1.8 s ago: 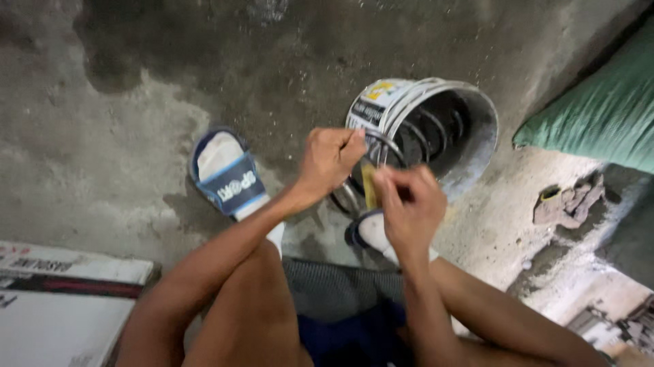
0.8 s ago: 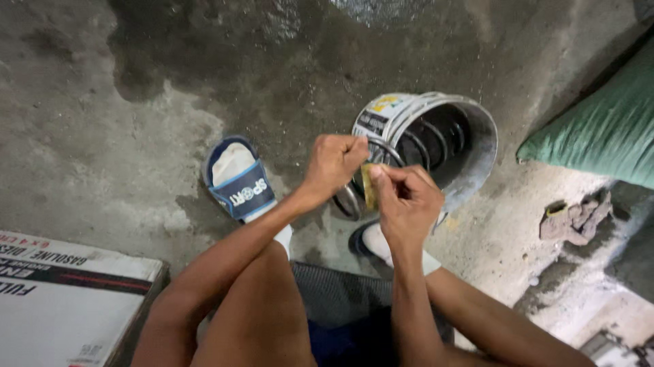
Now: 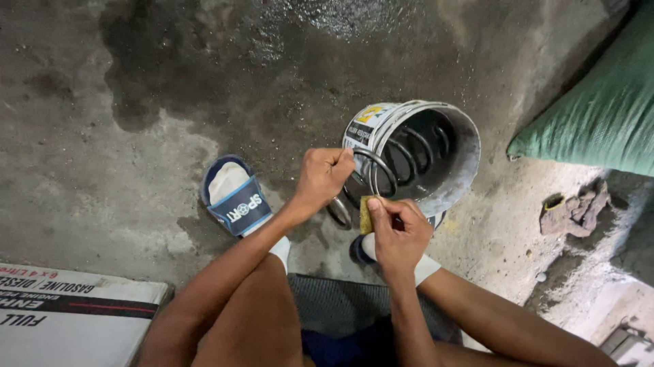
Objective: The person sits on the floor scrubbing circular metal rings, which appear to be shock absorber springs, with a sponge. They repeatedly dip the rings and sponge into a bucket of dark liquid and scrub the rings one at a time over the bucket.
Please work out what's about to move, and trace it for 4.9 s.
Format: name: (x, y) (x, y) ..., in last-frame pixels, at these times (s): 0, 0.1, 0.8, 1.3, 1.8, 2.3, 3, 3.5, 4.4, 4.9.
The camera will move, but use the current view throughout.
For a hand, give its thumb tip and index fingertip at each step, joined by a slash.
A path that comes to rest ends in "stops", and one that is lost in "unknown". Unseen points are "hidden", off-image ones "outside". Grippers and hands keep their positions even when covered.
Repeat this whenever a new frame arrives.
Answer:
small yellow sponge: (366, 214) (361, 200) (359, 196) (364, 207) (354, 185) (360, 191) (369, 200) (382, 206) (383, 216) (365, 204)
left hand: (351, 153)/(335, 168) (351, 154)/(336, 166) (352, 153)/(337, 167) (350, 154)/(338, 165) (346, 148)/(336, 164) (345, 146)/(340, 162) (349, 147)/(346, 168) (366, 165)/(354, 182) (359, 165)/(347, 179) (347, 159)/(333, 179)
right hand: (372, 190)/(378, 195) (370, 190)/(376, 195) (368, 193)/(374, 193) (367, 188)/(373, 190) (361, 185)/(366, 185) (365, 184)/(371, 180) (372, 184)/(382, 190) (387, 193)/(394, 196) (389, 203)/(394, 209) (372, 202)/(379, 203)

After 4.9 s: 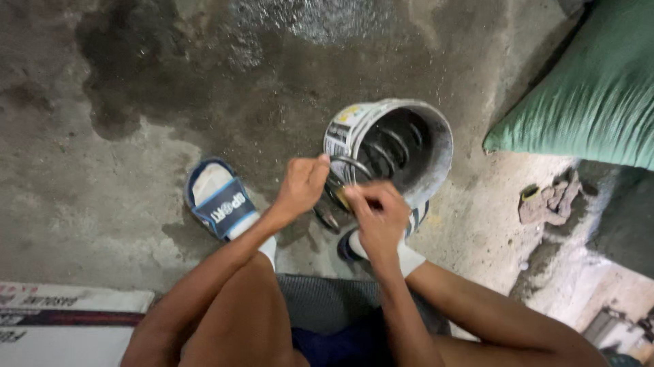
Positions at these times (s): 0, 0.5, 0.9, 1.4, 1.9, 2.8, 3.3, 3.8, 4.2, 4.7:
black metal coil spring: (368, 171) (369, 173) (371, 167) (367, 170) (368, 169) (375, 175) (377, 173) (377, 171) (379, 173) (382, 169)
small yellow sponge: (344, 199) (339, 196) (335, 190) (351, 203) (351, 201) (411, 205) (414, 209) (376, 201) (362, 198) (365, 188)
left hand: (326, 157)/(314, 177) (328, 160)/(318, 178) (331, 159)/(321, 174) (333, 158)/(323, 173) (332, 155)/(323, 173) (336, 158)/(328, 180) (338, 156)/(331, 179) (345, 156)/(348, 178) (346, 153)/(344, 175) (346, 148)/(338, 166)
right hand: (352, 196)/(359, 197) (350, 198)/(355, 198) (343, 190)/(350, 191) (350, 191)/(356, 190) (351, 197)/(360, 196) (402, 199)/(412, 204) (413, 209)/(414, 203) (385, 187)/(387, 182) (372, 200)/(373, 194) (362, 183)/(366, 177)

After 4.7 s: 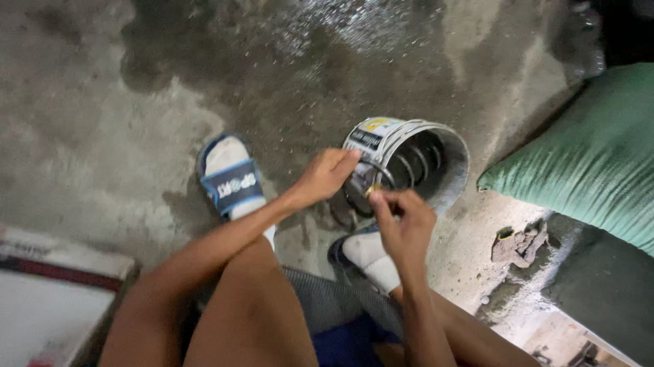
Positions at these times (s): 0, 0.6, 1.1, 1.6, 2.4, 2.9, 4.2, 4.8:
small yellow sponge: (372, 192) (365, 182) (389, 202) (379, 194) (370, 189) (360, 178) hidden hidden
left hand: (357, 152)/(343, 168) (365, 160)/(355, 175) (368, 155)/(357, 170) (359, 150)/(349, 170) (359, 156)/(346, 172) (358, 162)/(346, 178) (352, 152)/(341, 169) (357, 151)/(349, 169)
right hand: (371, 186)/(375, 182) (373, 195)/(380, 197) (387, 195)/(392, 198) (375, 186)/(378, 189) (367, 187)/(372, 192) (366, 191)/(371, 194) (375, 213)/(379, 217) (374, 192)/(377, 193)

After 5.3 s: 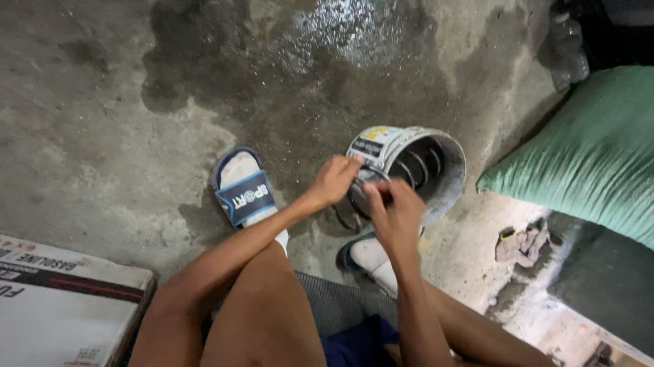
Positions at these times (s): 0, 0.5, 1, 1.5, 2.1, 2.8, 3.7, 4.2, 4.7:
black metal coil spring: (388, 178) (390, 181) (390, 186) (388, 188) (389, 188) (388, 187) (390, 190) (384, 194) (385, 198)
small yellow sponge: (366, 187) (366, 186) hidden hidden hidden hidden hidden (422, 216) hidden
left hand: (359, 157)/(349, 173) (363, 161)/(354, 179) (365, 164)/(356, 179) (364, 169)/(356, 182) (362, 167)/(352, 184) (364, 168)/(354, 185) (368, 169)/(352, 183) (359, 171)/(349, 189) (360, 173)/(348, 193)
right hand: (369, 191)/(376, 194) (372, 194)/(379, 196) (377, 197)/(381, 198) (370, 196)/(378, 201) (373, 197)/(379, 201) (375, 203)/(380, 205) (382, 206)/(387, 209) (419, 221)/(423, 222) (406, 219)/(407, 226)

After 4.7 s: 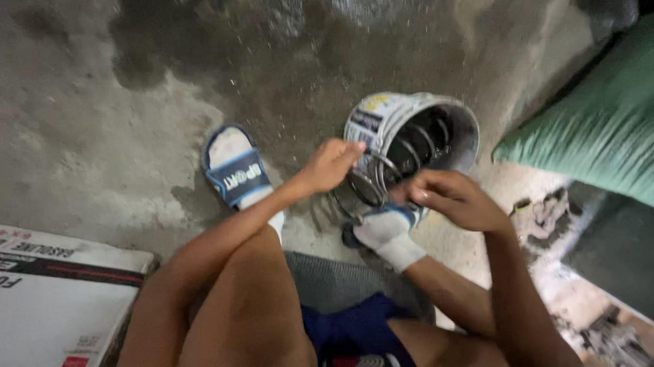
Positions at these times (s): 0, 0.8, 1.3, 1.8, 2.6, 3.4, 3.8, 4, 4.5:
black metal coil spring: (388, 170) (392, 166) (393, 157) (397, 154) (395, 168) (384, 169) (377, 167) stops
left hand: (360, 144)/(349, 166) (359, 136)/(359, 162) (356, 132)/(351, 158) (367, 138)/(361, 166) (361, 136)/(355, 161) (346, 136)/(339, 163) (334, 130)/(329, 156) (333, 131)/(329, 157) (334, 137)/(325, 162)
right hand: (410, 194)/(410, 201) (410, 184)/(412, 179) (361, 170)/(367, 170) (360, 166)/(366, 165) (380, 186)/(384, 181) (384, 204)/(384, 201) (369, 192)/(369, 190) (372, 205)/(374, 203) (357, 187)/(360, 187)

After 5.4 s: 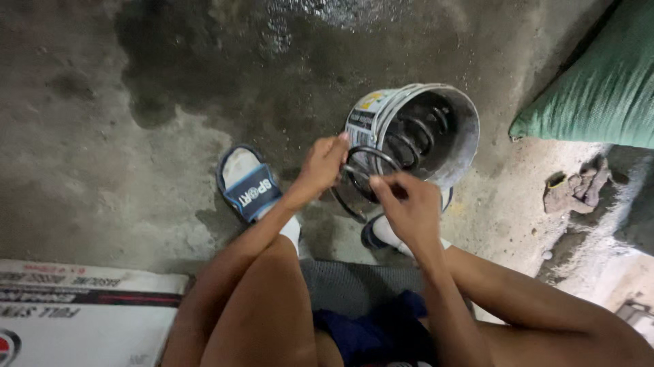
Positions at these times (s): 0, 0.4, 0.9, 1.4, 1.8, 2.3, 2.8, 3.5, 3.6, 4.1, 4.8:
black metal coil spring: (388, 160) (379, 160) (371, 163) (375, 165) (377, 163) (382, 169) (381, 163) (383, 165) (382, 168) (382, 170) (390, 173)
left hand: (343, 136)/(341, 162) (333, 137)/(330, 162) (326, 142)/(323, 167) (336, 149)/(331, 173) (337, 147)/(334, 172) (341, 149)/(337, 175) (345, 150)/(343, 174) (352, 156)/(348, 178) (350, 154)/(347, 178) (351, 159)/(344, 183) (357, 168)/(357, 188)
right hand: (367, 174)/(371, 178) (358, 176)/(363, 181) (350, 177)/(353, 179) (351, 185)/(355, 186) (351, 185)/(354, 185) (359, 186)/(362, 187) (351, 183)/(361, 186) (358, 188)/(364, 188) (374, 199)/(377, 199) (429, 174)/(435, 177) (384, 205)/(387, 197)

